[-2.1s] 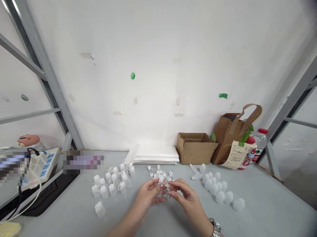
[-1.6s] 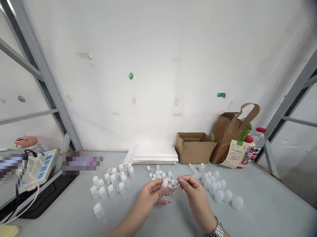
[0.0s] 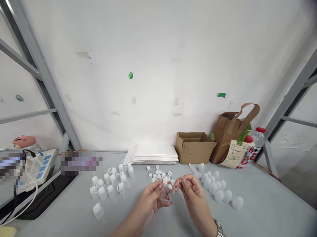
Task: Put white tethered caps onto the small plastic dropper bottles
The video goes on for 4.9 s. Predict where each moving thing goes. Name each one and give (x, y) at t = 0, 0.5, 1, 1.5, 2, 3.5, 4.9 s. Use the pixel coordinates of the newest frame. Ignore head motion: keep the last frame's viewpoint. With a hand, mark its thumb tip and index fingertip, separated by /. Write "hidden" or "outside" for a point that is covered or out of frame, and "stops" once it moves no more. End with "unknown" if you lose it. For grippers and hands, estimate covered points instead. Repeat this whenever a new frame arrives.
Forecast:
small translucent dropper bottle: (163, 190) (166, 190) (166, 190) (167, 192) (167, 192) (166, 193) (115, 203)
white tethered cap: (165, 181) (169, 185) (170, 187) (171, 188) (172, 189) (170, 189) (114, 195)
left hand: (165, 184)/(170, 185) (169, 188)/(170, 182) (172, 192)/(169, 186) stops
right hand: (184, 179)/(182, 184) (185, 177)/(183, 180) (180, 178)/(178, 184) (179, 180)/(178, 184) (179, 180)/(177, 185) (176, 182)/(176, 188) (112, 192)/(115, 195)

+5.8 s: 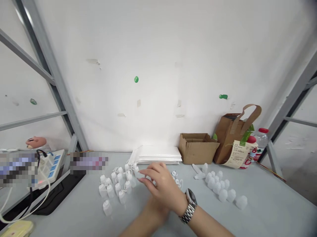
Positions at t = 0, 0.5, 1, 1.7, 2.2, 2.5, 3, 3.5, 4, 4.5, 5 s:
small translucent dropper bottle: (199, 176) (199, 176) (199, 176) (194, 176) (183, 177) (178, 178) (167, 189) (169, 185) (170, 186) (171, 187) (171, 190)
thin white cap tether: hidden hidden hidden (160, 179) (163, 178) (164, 179) (163, 180) (164, 177) (166, 178) (166, 180) (166, 181)
right hand: (142, 179)/(139, 174) (188, 167)/(184, 164) (201, 168)/(196, 167) (197, 175)/(193, 179) (181, 174)/(180, 174) (179, 178)/(176, 175) (167, 192)/(165, 187) (168, 190)/(169, 190) (168, 190)/(172, 191) (171, 190)/(171, 192) (174, 189)/(171, 194)

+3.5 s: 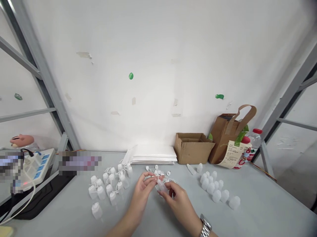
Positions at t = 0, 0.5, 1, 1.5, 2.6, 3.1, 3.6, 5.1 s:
left hand: (157, 177)/(155, 177) (159, 182)/(163, 178) (159, 182)/(166, 179) (159, 183)/(164, 179) (159, 184)/(165, 178) (159, 185)/(166, 180) (158, 184)/(165, 181) (157, 177)/(163, 179)
right hand: (161, 191)/(162, 190) (161, 191)/(165, 192) (164, 191)/(164, 193) (167, 190)/(164, 195) (166, 191)/(163, 193) (161, 191)/(164, 198) (157, 191)/(162, 197) (161, 192)/(159, 194)

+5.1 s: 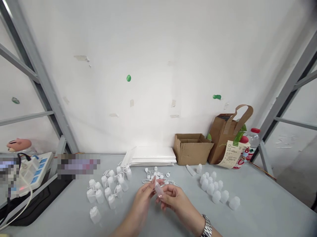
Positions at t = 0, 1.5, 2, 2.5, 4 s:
small translucent dropper bottle: (159, 190) (160, 189) (160, 190) (164, 185) (162, 191)
left hand: (156, 179)/(162, 180) (156, 183)/(163, 181) (155, 182)/(163, 178) (153, 178)/(156, 178) (159, 187)/(164, 181)
right hand: (160, 193)/(158, 196) (163, 191)/(157, 195) (164, 191)/(156, 198) (163, 184)/(163, 190) (162, 196)/(161, 194)

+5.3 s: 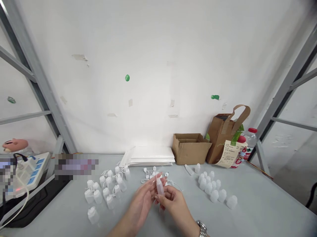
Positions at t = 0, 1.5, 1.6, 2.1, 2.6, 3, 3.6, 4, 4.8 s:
small translucent dropper bottle: (160, 188) (152, 182) (152, 182) (152, 184) (155, 185) (155, 184) (157, 192) (157, 195) (157, 191)
white tethered cap: hidden (167, 186) (167, 186) (166, 185) (165, 183) (167, 182) (164, 190) (164, 194) (164, 189)
thin white cap tether: (158, 179) (142, 173) (143, 174) hidden hidden hidden hidden hidden hidden
left hand: (154, 180)/(161, 174) (153, 178)/(145, 174) (154, 179)/(145, 176) (155, 181)/(145, 180) (162, 186)/(149, 185) (159, 186)/(153, 183) (156, 196)/(160, 191) (153, 196)/(160, 194) (155, 193)/(157, 190)
right hand: (155, 193)/(157, 195) (172, 185)/(171, 184) (171, 187)/(169, 185) (171, 189)/(164, 188) (165, 191)/(164, 192) (169, 186)/(167, 185) (168, 191)/(165, 193) (167, 193)/(163, 197) (165, 191)/(163, 191)

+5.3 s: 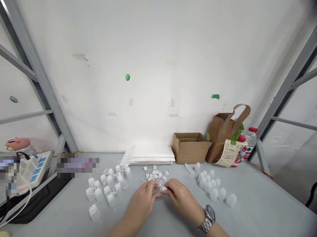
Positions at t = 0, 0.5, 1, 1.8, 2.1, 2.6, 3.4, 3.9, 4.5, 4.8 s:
left hand: (155, 194)/(158, 190) (156, 193)/(159, 178) (155, 192)/(159, 174) (161, 187)/(153, 170) (163, 192)/(156, 172) (162, 193)/(155, 173) (162, 193)/(157, 174) stops
right hand: (165, 189)/(164, 192) (165, 188)/(166, 196) (162, 188)/(165, 199) (173, 174)/(171, 175) (172, 175)/(172, 184) (170, 177)/(170, 185) stops

